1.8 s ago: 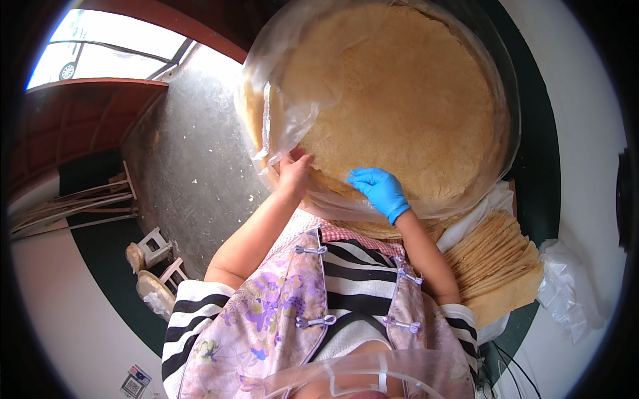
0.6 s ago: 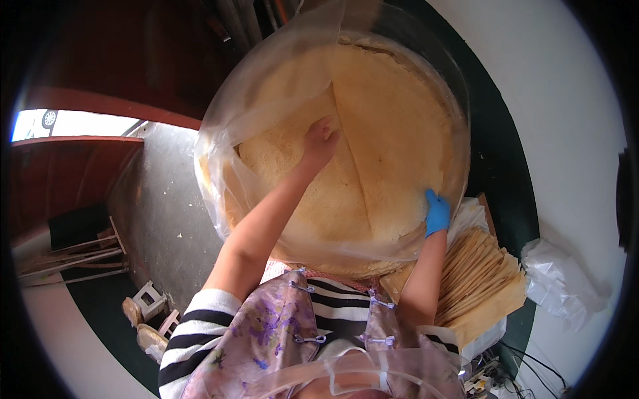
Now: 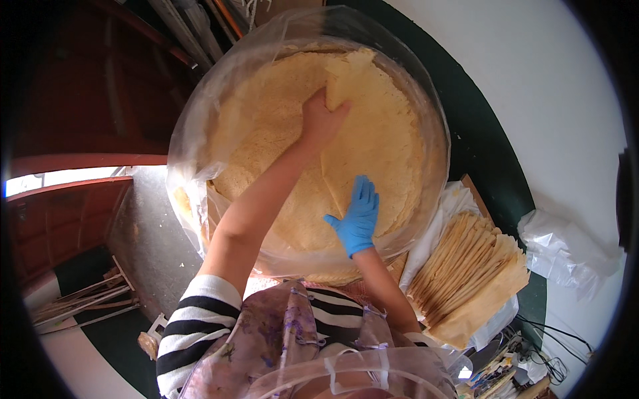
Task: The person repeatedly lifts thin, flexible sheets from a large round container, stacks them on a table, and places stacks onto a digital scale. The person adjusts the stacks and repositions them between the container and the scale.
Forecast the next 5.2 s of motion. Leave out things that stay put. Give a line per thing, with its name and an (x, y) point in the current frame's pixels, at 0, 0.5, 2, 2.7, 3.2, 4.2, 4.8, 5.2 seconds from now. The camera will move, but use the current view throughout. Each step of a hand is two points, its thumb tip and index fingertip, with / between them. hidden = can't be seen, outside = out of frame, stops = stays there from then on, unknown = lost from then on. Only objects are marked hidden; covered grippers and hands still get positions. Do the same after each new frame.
thin tan pancake sheet: (371, 145) (366, 111) (334, 152) (339, 149) (373, 152) (508, 301) (493, 298) (493, 298)
thin tan pancake sheet: hidden hidden (255, 153) (255, 153) (255, 153) (255, 153) (255, 153) (322, 152)
left hand: (349, 103)/(344, 92) outside (308, 171)/(295, 145) (321, 182)/(308, 165) (361, 147)/(360, 122) (475, 323)/(489, 303) (397, 241)/(398, 219) (350, 246)/(322, 213)
right hand: (334, 212)/(363, 178) (391, 228)/(399, 193) (311, 197)/(301, 195) (319, 204)/(332, 174) (391, 176)/(373, 169) (367, 295)/(351, 285) (379, 288)/(372, 277) (329, 126)/(337, 111)

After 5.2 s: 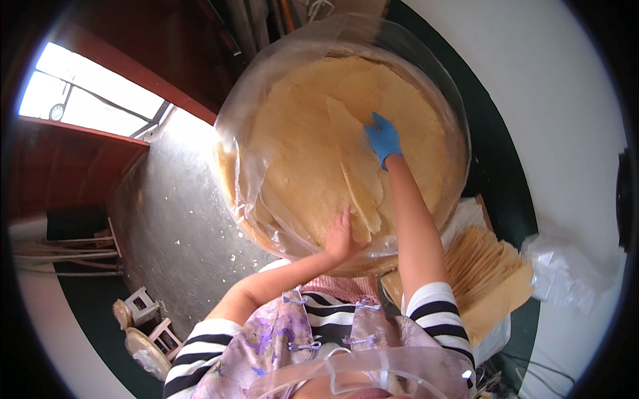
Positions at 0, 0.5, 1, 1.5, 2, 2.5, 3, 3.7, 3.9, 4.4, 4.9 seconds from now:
thin tan pancake sheet: (359, 145) (348, 132) (389, 68) (374, 152) (370, 149) (366, 138) (368, 139) (369, 143) (368, 144) (369, 142) (380, 148)
left hand: (365, 243)/(345, 204) (368, 240)/(343, 212) (349, 194)/(349, 189) (322, 191)/(323, 165) (308, 202)/(307, 190) (296, 143)/(280, 139) (300, 159)/(277, 140) (296, 169)/(269, 146) (295, 167)/(269, 146) (295, 172)/(283, 156) (343, 153)/(339, 129)
right hand: (367, 126)/(375, 115) (346, 95)/(348, 93) (505, 75)/(500, 67) (440, 191)/(450, 184) (431, 165)/(441, 143) (436, 143)/(446, 128) (405, 141)/(396, 126) (357, 166)/(370, 139) (402, 164)/(424, 144) (311, 196)/(321, 162) (355, 178)/(347, 174)

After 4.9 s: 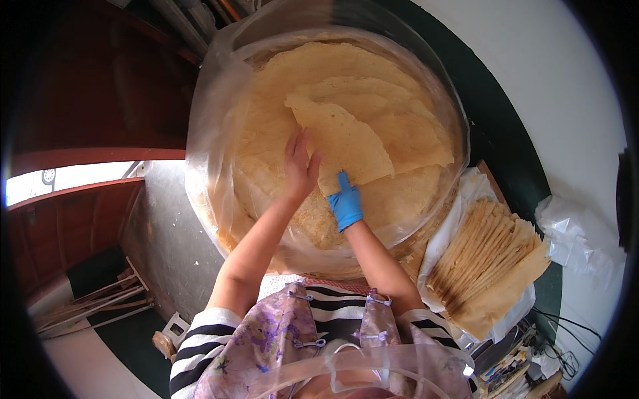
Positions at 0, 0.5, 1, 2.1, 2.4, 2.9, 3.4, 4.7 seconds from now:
thin tan pancake sheet: (359, 138) (369, 139) (357, 143) (390, 182) (530, 324) (520, 306) (508, 294) (508, 294)
left hand: (321, 153)/(309, 129) (332, 142)/(323, 119) (324, 170)/(318, 161) (355, 200)/(356, 188) (460, 297)/(477, 273) (485, 299)/(493, 279) (291, 221)/(272, 208) (296, 231)/(302, 223)
right hand: (343, 173)/(334, 168) (343, 198)/(353, 176) (346, 198)/(352, 160) (375, 222)/(366, 211) (392, 291)/(378, 274) (384, 313)/(376, 297) (325, 226)/(322, 201) (314, 236)/(312, 216)

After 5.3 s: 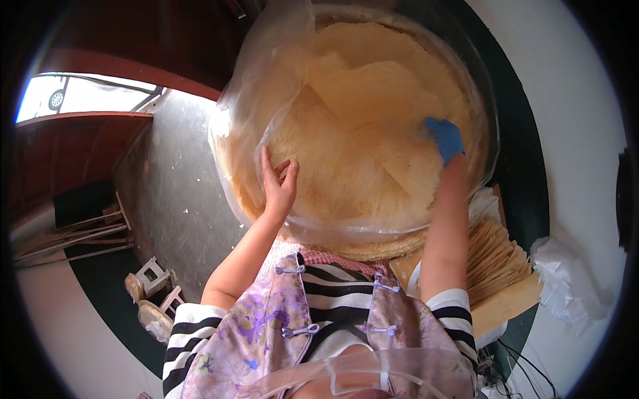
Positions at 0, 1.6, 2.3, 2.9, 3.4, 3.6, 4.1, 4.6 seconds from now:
thin tan pancake sheet: (374, 95) (378, 108) (348, 126) (371, 132) (373, 134) (369, 136) (386, 133) (388, 159)
left hand: (299, 164)/(268, 145) (253, 123)/(253, 112) (270, 177)/(267, 168) (333, 149)/(326, 121) (330, 141)/(315, 119) (334, 161)/(320, 145) (377, 128)/(380, 103) (377, 182)/(377, 173)
right hand: (425, 120)/(422, 128) (495, 167)/(481, 131) (434, 150)/(427, 130) (336, 168)/(335, 161) (342, 188)/(356, 151) (344, 189)/(356, 157) (392, 169)/(386, 163) (393, 208)/(383, 195)

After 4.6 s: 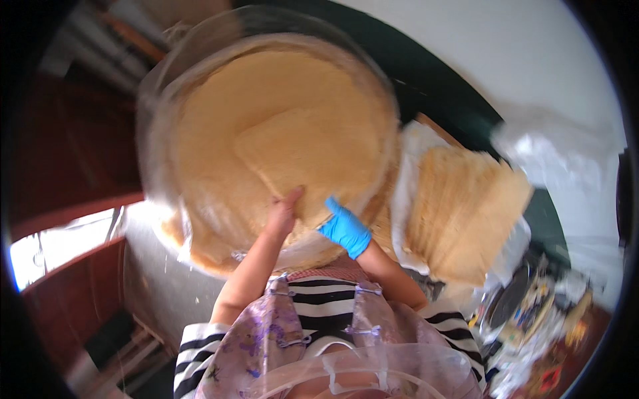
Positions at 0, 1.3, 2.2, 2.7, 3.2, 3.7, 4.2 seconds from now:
thin tan pancake sheet: (305, 162) (487, 216) (488, 211) (487, 205) (492, 206) (520, 238) (498, 214)
stack of folded pancakes: (449, 204) (457, 208) (462, 209) (462, 203) (464, 205) (487, 231) (485, 211)
left hand: (300, 188)/(298, 179) (454, 264)/(441, 226) (464, 237)/(437, 206) (444, 208)/(431, 200) (444, 195)/(446, 199) (470, 220)/(469, 218) (495, 214)/(490, 206)
right hand: (330, 199)/(318, 194) (498, 216)/(498, 209) (492, 209)/(501, 199) (490, 206)/(494, 196) (493, 209)/(489, 199) (511, 231)/(508, 213) (535, 226)/(554, 199)

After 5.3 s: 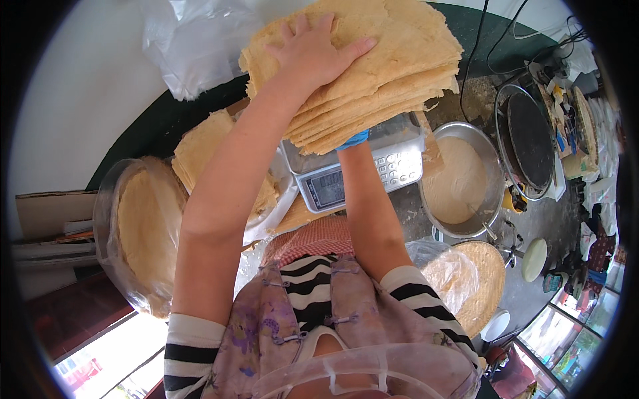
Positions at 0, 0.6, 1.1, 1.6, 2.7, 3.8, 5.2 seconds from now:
stack of folded pancakes: (354, 70) (347, 85) (348, 92) (356, 100) (344, 103) stops
folded tan pancake: (210, 155) (210, 155) (210, 155) (210, 155) (210, 155) (231, 147) (362, 73)
folded tan pancake: hidden hidden hidden hidden hidden (213, 172) (183, 155)
left hand: (369, 48)/(325, 13) (366, 75)/(336, 48) (366, 85)/(337, 56) (353, 58)/(330, 59) (326, 57)/(319, 23) (232, 201)/(222, 194) (178, 191)/(171, 172)

